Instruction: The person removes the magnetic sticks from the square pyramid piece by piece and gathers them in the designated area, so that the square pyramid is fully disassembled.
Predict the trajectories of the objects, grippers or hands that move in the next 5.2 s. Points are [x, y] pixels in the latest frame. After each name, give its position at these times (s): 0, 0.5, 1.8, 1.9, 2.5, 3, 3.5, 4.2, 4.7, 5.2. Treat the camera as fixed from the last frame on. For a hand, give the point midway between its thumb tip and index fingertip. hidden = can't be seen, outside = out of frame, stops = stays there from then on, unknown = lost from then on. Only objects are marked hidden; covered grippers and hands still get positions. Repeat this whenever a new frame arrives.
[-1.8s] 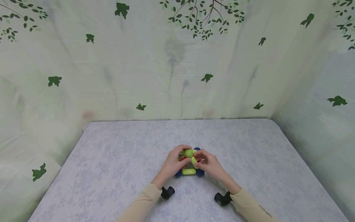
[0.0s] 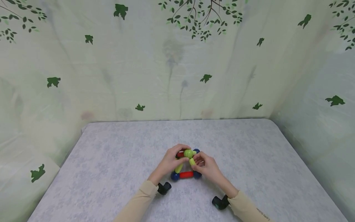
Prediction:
green magnetic ball: [188, 154] [189, 154] [188, 154] [187, 155] [187, 153] [175, 143] [168, 137] [173, 134] stops
green magnetic stick: [179, 168] [179, 168] [179, 156] stops
green magnetic stick: [192, 163] [192, 169] [179, 168] stops
green magnetic stick: [194, 152] [196, 155] [193, 166] [193, 166] [193, 167] [192, 170] stops
red magnetic stick: [180, 154] [181, 155] hidden hidden [193, 154] [191, 154] [191, 155] stops
blue magnetic ball: [175, 176] [173, 177] hidden hidden hidden [173, 157] stops
red magnetic stick: [186, 175] [186, 177] hidden hidden [174, 169] stops
blue magnetic ball: [197, 175] [197, 179] [175, 177] [176, 177] [175, 177] stops
red magnetic stick: hidden [198, 167] [187, 175] [187, 175] [187, 176] [186, 179] stops
blue magnetic ball: [197, 151] [199, 155] [198, 174] [198, 174] [198, 175] [198, 178] stops
left hand: [184, 153] [185, 154] [185, 155] [186, 154] [184, 152] [171, 142] [164, 137] [168, 133] [164, 133] [174, 155]
right hand: [187, 163] [190, 154] [189, 160] [190, 156] [186, 154] [188, 153] [188, 154] stops

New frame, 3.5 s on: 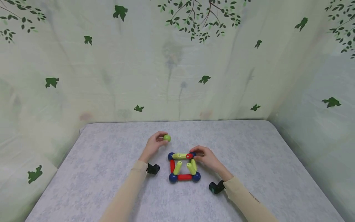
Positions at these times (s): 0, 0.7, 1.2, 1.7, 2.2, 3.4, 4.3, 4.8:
green magnetic stick: [177, 156] [177, 156] [177, 156] [177, 157] [178, 158] [157, 147] [146, 140] [147, 140]
left hand: [163, 138] [167, 134] [163, 134] [172, 156] [175, 158] [154, 147] [143, 139] [150, 142]

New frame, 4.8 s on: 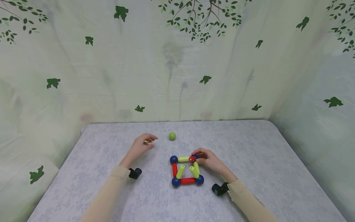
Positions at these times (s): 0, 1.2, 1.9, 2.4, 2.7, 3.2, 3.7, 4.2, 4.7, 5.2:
green magnetic stick: [181, 171] [179, 168] [153, 149] [148, 144] stops
green magnetic stick: [194, 172] [194, 172] [194, 172] [194, 172] [194, 172] [194, 172] [194, 172] [190, 172] [175, 165] [147, 147]
left hand: [151, 142] [175, 168] [149, 149] [143, 144] [142, 143] [150, 145] [182, 168] [184, 174] [168, 164] [140, 149]

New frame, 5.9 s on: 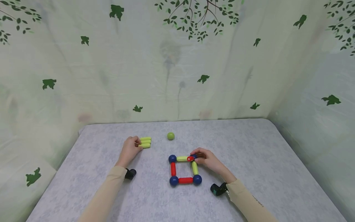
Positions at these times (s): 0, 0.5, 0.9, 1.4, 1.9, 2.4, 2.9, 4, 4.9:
red magnetic stick: [191, 158] [191, 159] [190, 159] [186, 158] [178, 155] [150, 148] [145, 149] stops
left hand: [137, 146] [157, 149] [182, 157] [181, 159] [170, 154] [142, 148] [135, 149] [168, 161] [169, 160]

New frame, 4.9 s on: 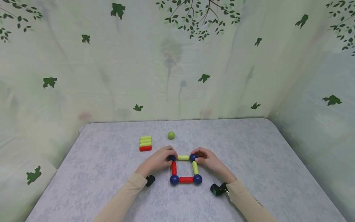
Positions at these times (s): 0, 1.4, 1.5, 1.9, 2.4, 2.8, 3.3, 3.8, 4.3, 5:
blue magnetic ball: [171, 158] [176, 140] stops
green magnetic stick: [184, 158] [184, 158] [183, 158] [183, 158] [162, 153] [145, 153] stops
red magnetic stick: [174, 168] [174, 168] [174, 168] [174, 168] [174, 168] [174, 168] [174, 168] [174, 168] [172, 167] [146, 158]
left hand: [170, 160] [174, 152] [176, 156] [178, 158] [157, 153] [140, 153] [142, 152] [171, 166] [170, 166] [139, 158]

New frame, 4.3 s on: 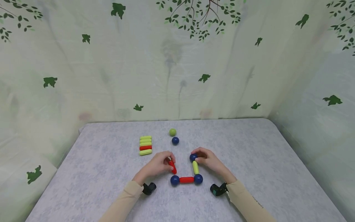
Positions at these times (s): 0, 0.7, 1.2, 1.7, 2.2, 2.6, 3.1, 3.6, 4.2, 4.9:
red magnetic stick: [172, 166] [146, 158] stops
blue magnetic ball: [175, 180] [175, 180] [175, 180] [175, 180] [175, 180] [171, 158] [172, 145] stops
red magnetic stick: [187, 180] [187, 180] [187, 180] [187, 180] [187, 180] [187, 180] [187, 180] [187, 180] [187, 182] [176, 173]
left hand: [170, 166] [139, 157] [137, 155] [165, 172] [174, 182] [169, 158] [168, 145] [175, 159] [184, 182] [171, 173]

